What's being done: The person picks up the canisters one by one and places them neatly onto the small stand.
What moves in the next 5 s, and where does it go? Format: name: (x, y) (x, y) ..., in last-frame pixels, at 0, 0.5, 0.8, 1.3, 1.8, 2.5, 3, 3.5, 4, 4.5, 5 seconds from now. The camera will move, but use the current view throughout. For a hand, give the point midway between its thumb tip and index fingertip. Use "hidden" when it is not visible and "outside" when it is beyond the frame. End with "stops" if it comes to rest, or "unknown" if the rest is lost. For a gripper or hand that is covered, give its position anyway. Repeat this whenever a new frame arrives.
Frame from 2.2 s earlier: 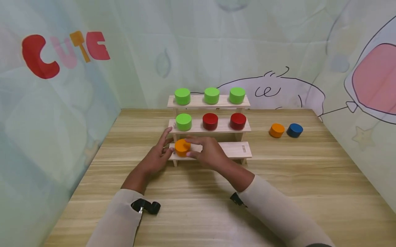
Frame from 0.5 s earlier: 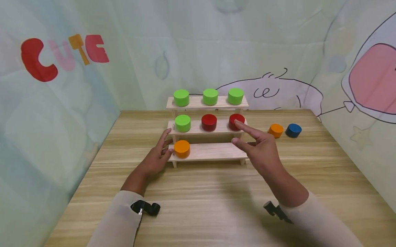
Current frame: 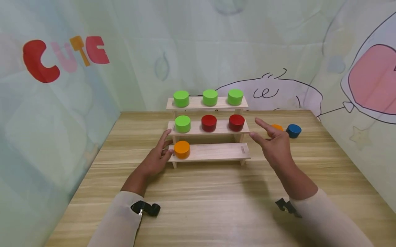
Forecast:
orange round canister: (277, 128) (277, 128) (277, 128) (277, 128) (274, 131) (274, 131) (274, 130) (274, 126) (272, 122) (265, 117) (257, 116)
right hand: (244, 126) (257, 123) (261, 122) (263, 124) (264, 128) (264, 129) (265, 127) (264, 122) (263, 118) (256, 114) (248, 113)

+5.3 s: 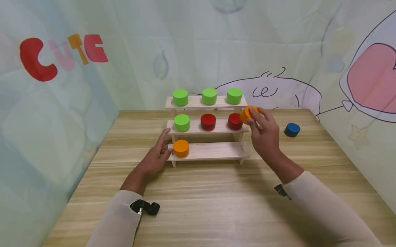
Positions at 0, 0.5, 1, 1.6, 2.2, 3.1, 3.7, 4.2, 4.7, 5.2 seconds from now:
orange round canister: (249, 115) (224, 128) (210, 139) (208, 146) stops
right hand: (240, 114) (216, 129) (201, 138) (199, 146) (200, 147) (212, 143) (235, 130) (252, 119) (266, 114) (272, 112)

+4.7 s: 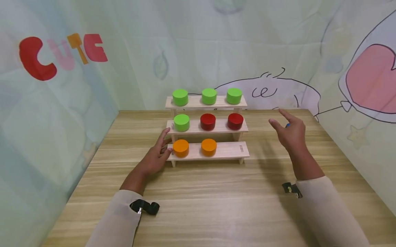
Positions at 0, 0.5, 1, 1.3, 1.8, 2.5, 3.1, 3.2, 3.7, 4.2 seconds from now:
blue round canister: (288, 126) (288, 126) (288, 126) (288, 126) (289, 130) (289, 129) (285, 111) (283, 110) (272, 110) (256, 122)
right hand: (266, 114) (272, 112) (277, 116) (278, 119) (280, 126) (280, 127) (276, 107) (274, 106) (263, 107) (246, 120)

